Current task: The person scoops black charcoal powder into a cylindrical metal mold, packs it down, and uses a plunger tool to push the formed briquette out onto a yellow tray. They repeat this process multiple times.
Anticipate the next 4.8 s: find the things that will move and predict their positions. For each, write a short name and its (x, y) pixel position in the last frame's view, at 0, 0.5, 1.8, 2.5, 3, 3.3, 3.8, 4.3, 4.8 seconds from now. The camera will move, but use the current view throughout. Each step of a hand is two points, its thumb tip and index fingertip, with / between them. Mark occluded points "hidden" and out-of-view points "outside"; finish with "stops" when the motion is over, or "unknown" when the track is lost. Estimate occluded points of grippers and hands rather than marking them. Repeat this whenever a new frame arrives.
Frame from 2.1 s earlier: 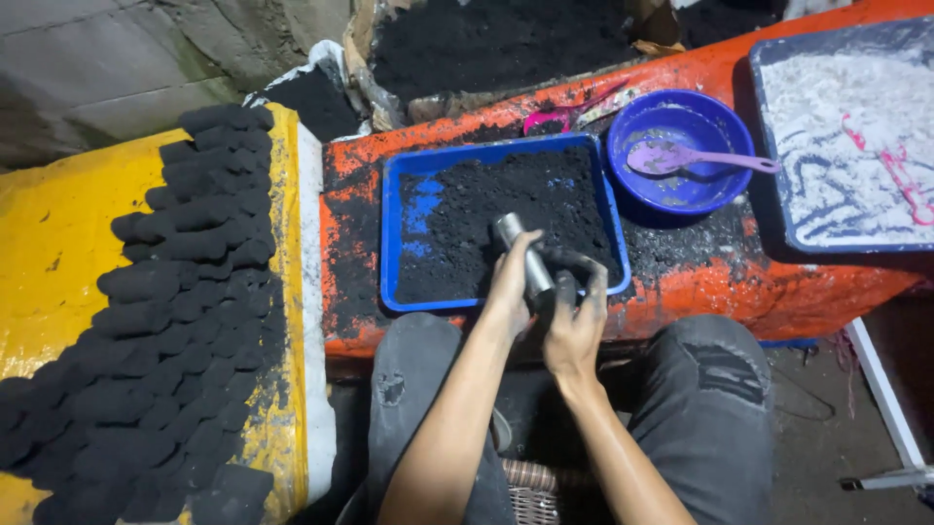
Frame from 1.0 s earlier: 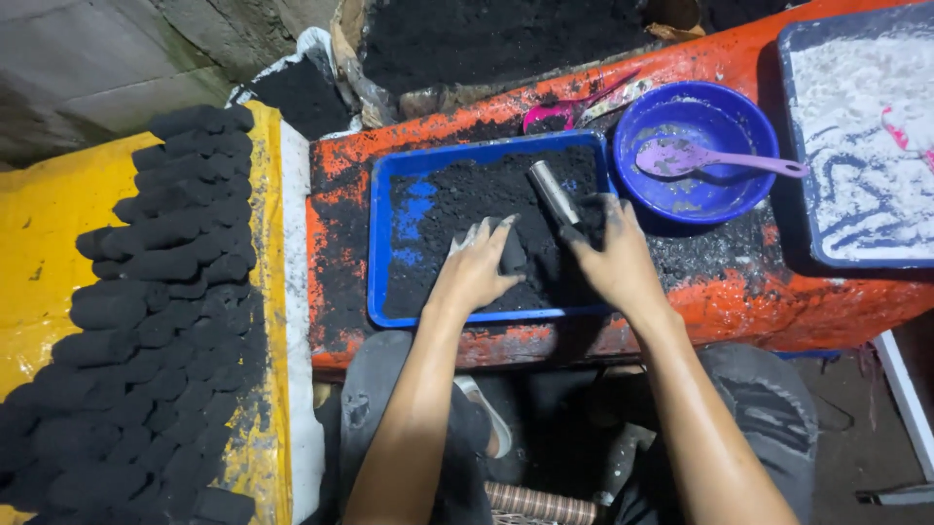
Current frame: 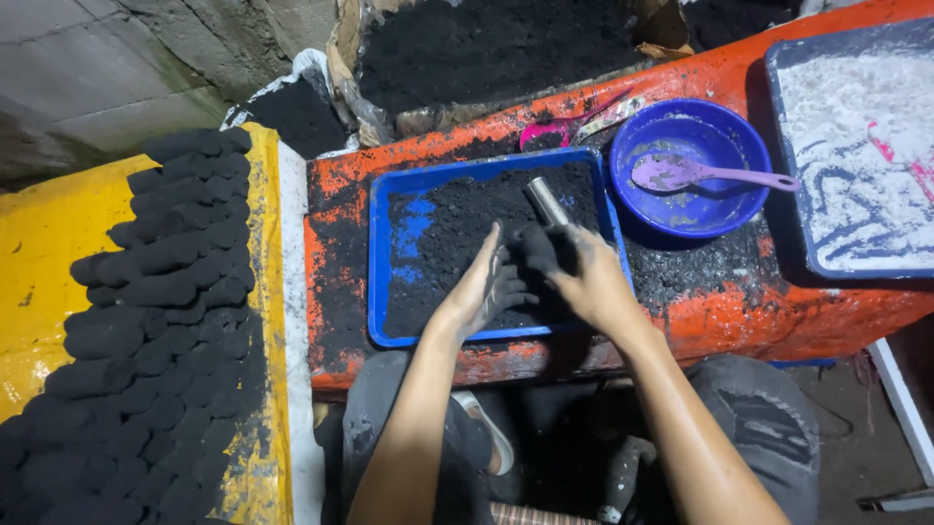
black charcoal briquettes: (534, 252) (527, 262) (528, 252) (529, 253) (508, 263) stops
left hand: (500, 221)/(529, 242) (533, 231)/(514, 232) (542, 266)/(535, 238) (544, 260)/(532, 234) (526, 236)/(510, 230) (532, 242)/(523, 235) (521, 253)/(504, 240) (515, 277)/(507, 221) (523, 279)/(514, 226)
right hand: (549, 271)/(554, 226) (551, 244)/(550, 228) (544, 241)/(530, 225) (552, 236)/(542, 220) (514, 306)/(516, 224) (519, 301)/(516, 228) (521, 298)/(523, 233) (525, 288)/(528, 220) (525, 291)/(527, 214)

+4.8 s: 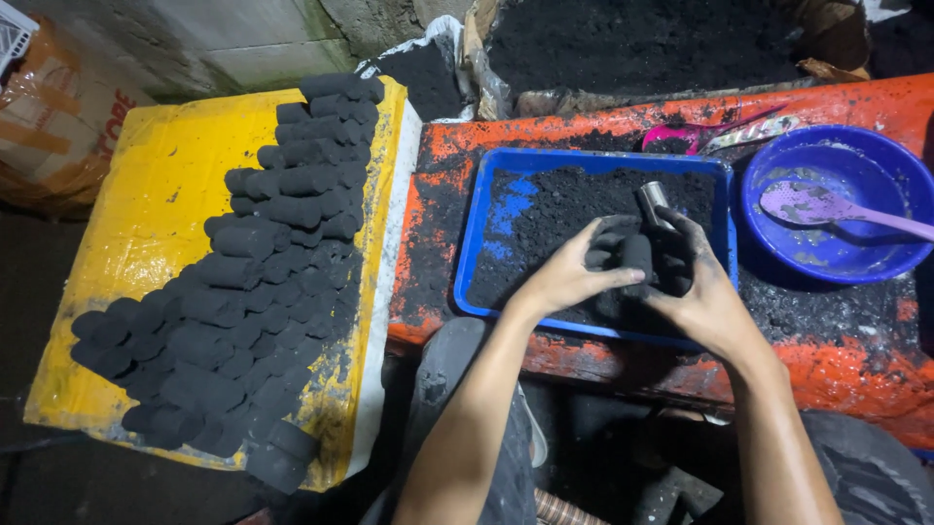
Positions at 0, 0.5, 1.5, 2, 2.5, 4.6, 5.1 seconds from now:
metal tube mold: (657, 207) (657, 207) (657, 207) (657, 207) (657, 207) (666, 216) (643, 227)
black plunger rod: hidden (705, 276) hidden hidden hidden (701, 264) (729, 238)
black charcoal briquettes: (632, 260) (527, 117) (143, 230) (174, 245) (172, 232) hidden hidden
left hand: (640, 275)/(636, 221) (559, 165)/(528, 102) (187, 240)/(136, 216) (195, 252)/(185, 248) (188, 244)/(184, 233) outside (636, 277)/(653, 196)
right hand: (638, 288)/(658, 211) (663, 274)/(703, 199) (647, 276)/(657, 230) (649, 273)/(661, 226) (655, 272)/(666, 221) (689, 284)/(715, 250) (730, 241)/(743, 219)

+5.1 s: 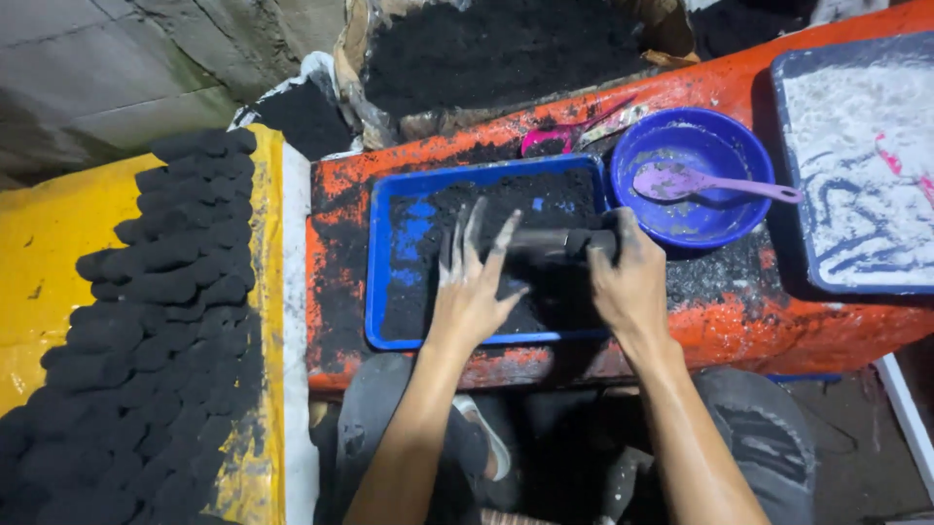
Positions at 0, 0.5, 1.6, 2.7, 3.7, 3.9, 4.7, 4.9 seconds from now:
metal tube mold: (531, 242) (510, 262) (424, 232) (400, 203) (387, 202) stops
black plunger rod: (595, 244) (606, 251) (769, 234) (499, 224) stops
left hand: (526, 294)/(518, 219) (478, 288)/(491, 243) (426, 253)/(415, 238) (416, 214)/(408, 206) (407, 212)/(401, 205) (406, 213)/(402, 207) (403, 210)/(400, 208) (396, 208)/(395, 208)
right hand: (594, 248)/(603, 224) (702, 219)/(698, 255) (881, 227)/(843, 247) (503, 269)/(490, 240) (487, 263)/(478, 232) (489, 306)/(487, 287) (469, 287)/(487, 281) (456, 272)/(464, 263)

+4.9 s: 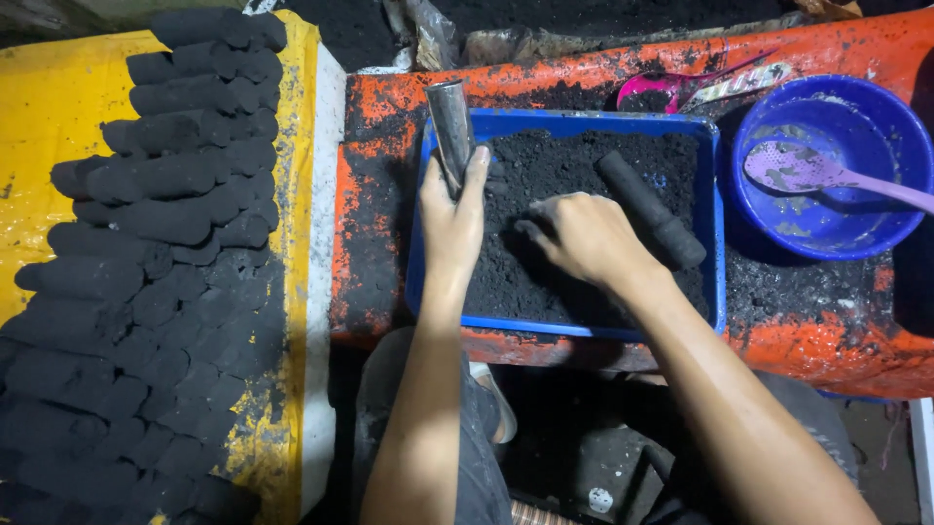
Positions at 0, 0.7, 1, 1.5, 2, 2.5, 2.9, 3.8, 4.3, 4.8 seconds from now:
metal tube mold: (452, 133) (438, 127) (442, 127) (432, 128) (438, 129) (437, 126) (435, 127) (436, 128) (444, 129) (444, 130)
left hand: (484, 148)/(476, 145) (468, 142)/(464, 140) (473, 145)/(469, 143) (465, 141)/(458, 137) (471, 147)/(461, 140) (472, 145)/(463, 138) (470, 144)/(460, 135) (472, 146)/(458, 137) stops
right hand: (532, 237)/(541, 225) (517, 239)/(500, 196) (482, 238)/(478, 237) (520, 206)/(518, 191) (481, 275)/(475, 262) (540, 200)/(535, 162) (558, 193)/(547, 157) (574, 213)/(568, 200) (559, 266)/(531, 226) (582, 212)/(577, 187)

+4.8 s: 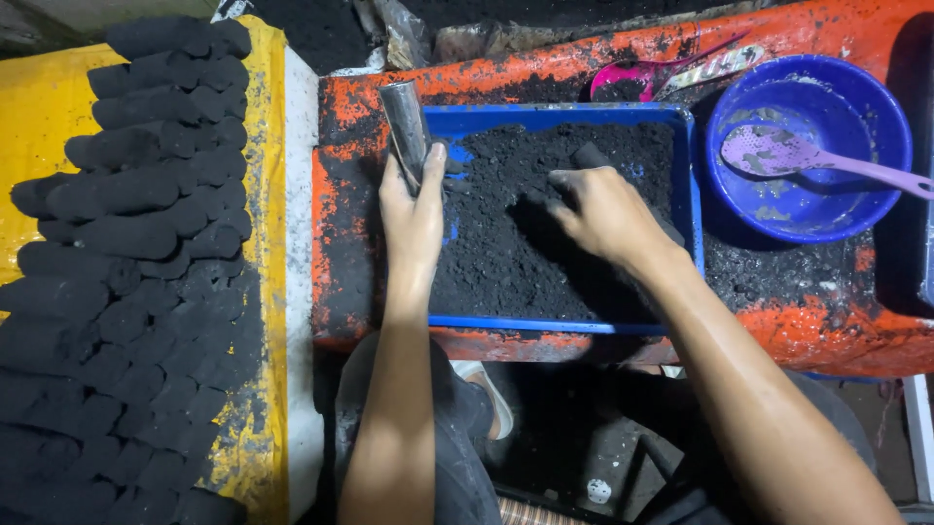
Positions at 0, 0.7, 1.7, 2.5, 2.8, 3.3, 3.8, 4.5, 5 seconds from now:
right hand: (556, 208)/(550, 183) (552, 248)/(549, 236) (538, 224)/(530, 179) (491, 257)/(478, 241) (526, 217)/(529, 206) (479, 278)/(464, 264) (468, 270)/(458, 235) (516, 199)/(522, 186) (546, 202)/(542, 165)

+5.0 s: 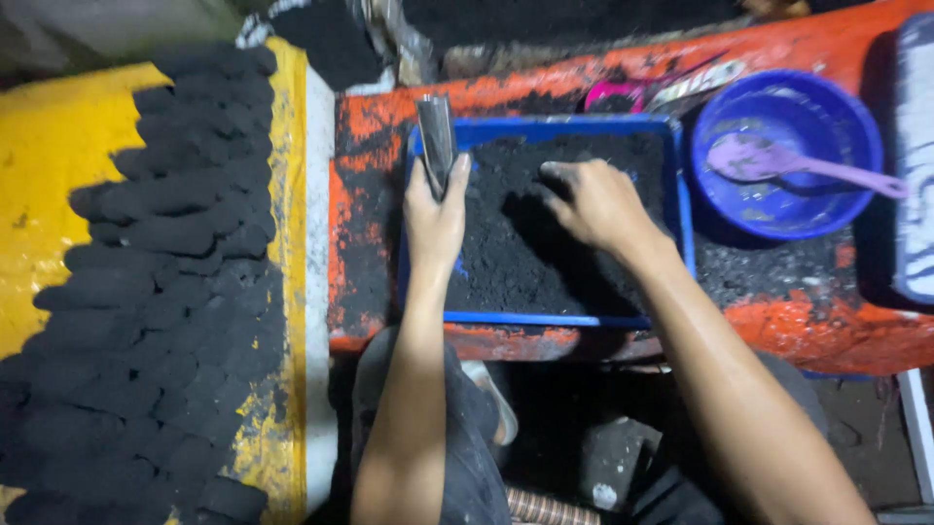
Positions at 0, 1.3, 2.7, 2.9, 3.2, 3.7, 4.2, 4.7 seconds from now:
metal tube mold: (438, 143) (476, 249) (469, 254) (468, 257) (462, 263) (465, 261) (484, 244) (528, 246)
left hand: (468, 163)/(453, 158) (508, 266)/(469, 238) (504, 265)/(464, 246) (497, 266)/(457, 247) (491, 265)/(448, 248) (497, 264)/(450, 252) (514, 260)/(482, 238) (542, 265)/(511, 231)
right hand: (549, 208)/(545, 174) (527, 315)/(539, 239) (516, 290)/(501, 246) (533, 267)/(525, 216) (528, 281)/(519, 225) (535, 249)/(534, 211) (545, 211)/(548, 194) (585, 171)/(589, 174)

